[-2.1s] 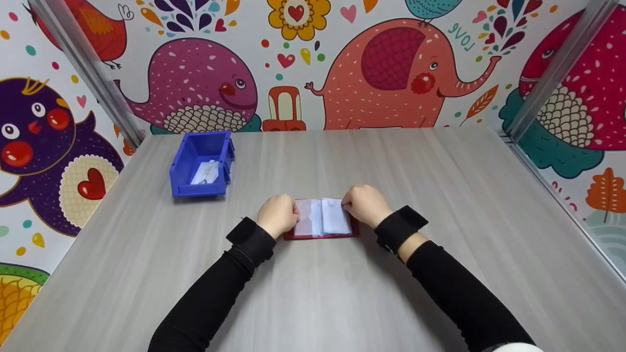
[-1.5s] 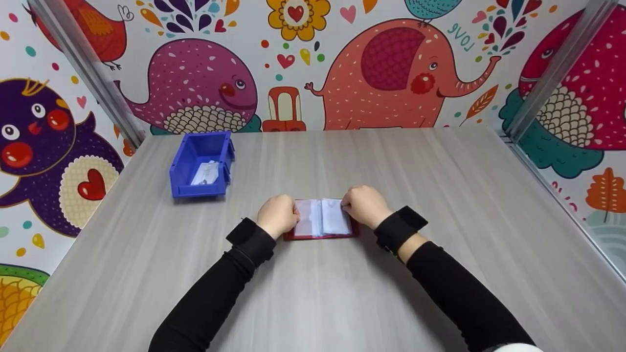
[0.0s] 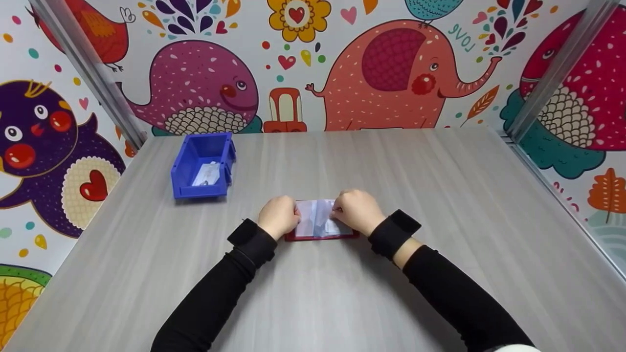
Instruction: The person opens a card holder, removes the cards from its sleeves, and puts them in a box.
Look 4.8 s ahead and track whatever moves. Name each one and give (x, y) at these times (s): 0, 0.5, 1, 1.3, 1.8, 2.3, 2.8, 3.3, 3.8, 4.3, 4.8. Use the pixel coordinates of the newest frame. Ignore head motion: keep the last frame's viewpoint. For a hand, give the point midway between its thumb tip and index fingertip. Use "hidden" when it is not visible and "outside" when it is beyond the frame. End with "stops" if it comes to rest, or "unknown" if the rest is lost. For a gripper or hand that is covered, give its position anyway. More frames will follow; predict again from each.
right hand: (332, 217) (330, 218) (321, 220) (319, 221) (319, 223) (320, 224) (320, 224) (320, 223) (320, 224) (321, 221) (332, 209)

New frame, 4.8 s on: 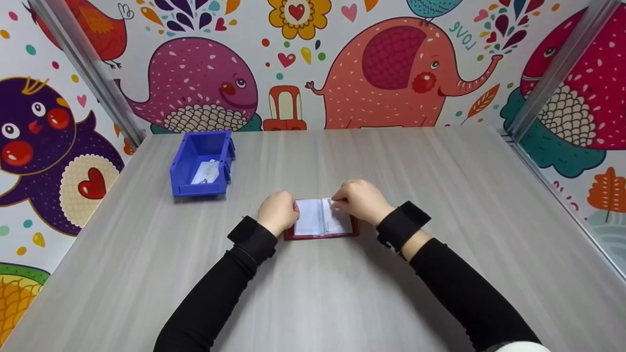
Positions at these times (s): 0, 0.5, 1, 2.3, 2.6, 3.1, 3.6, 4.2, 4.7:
left hand: (292, 219) (293, 219) (293, 219) (293, 220) (293, 220) (296, 218) (305, 212) (312, 214) (315, 218)
right hand: (332, 207) (342, 203) (346, 205) (346, 212) stops

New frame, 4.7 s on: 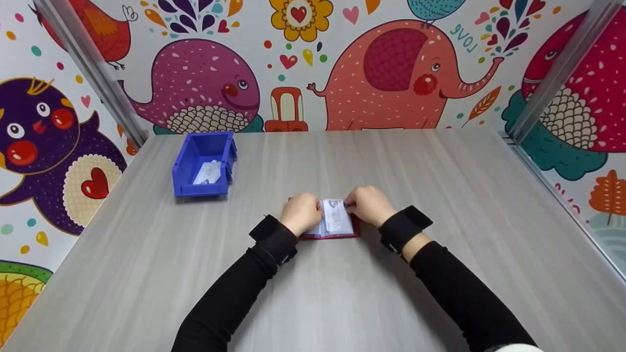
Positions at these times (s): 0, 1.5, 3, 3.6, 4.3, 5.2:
white printed card: (337, 216) (337, 216) (337, 216) (336, 216) (336, 216) (325, 215)

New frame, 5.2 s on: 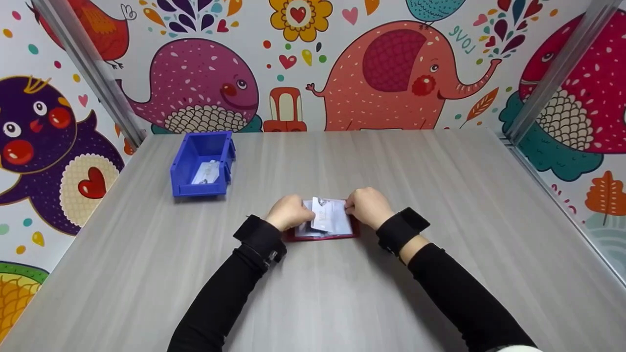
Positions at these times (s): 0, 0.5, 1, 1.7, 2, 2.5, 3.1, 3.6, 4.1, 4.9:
white printed card: (324, 215) (316, 213) (305, 203) (268, 170) (251, 163) (234, 154) (206, 150) (201, 157) (204, 159) (206, 172)
left hand: (304, 220) (295, 216) (286, 206) (251, 179) (236, 172) (217, 161) (189, 159) (185, 167) (188, 168) (193, 167)

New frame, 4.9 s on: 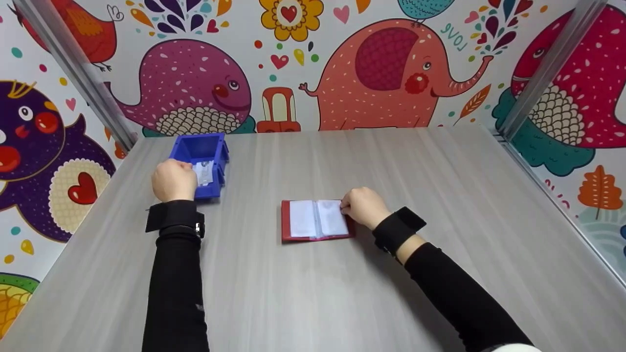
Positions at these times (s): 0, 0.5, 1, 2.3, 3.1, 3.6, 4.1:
left hand: (186, 170) (210, 164) (249, 171) (294, 212) (292, 222) stops

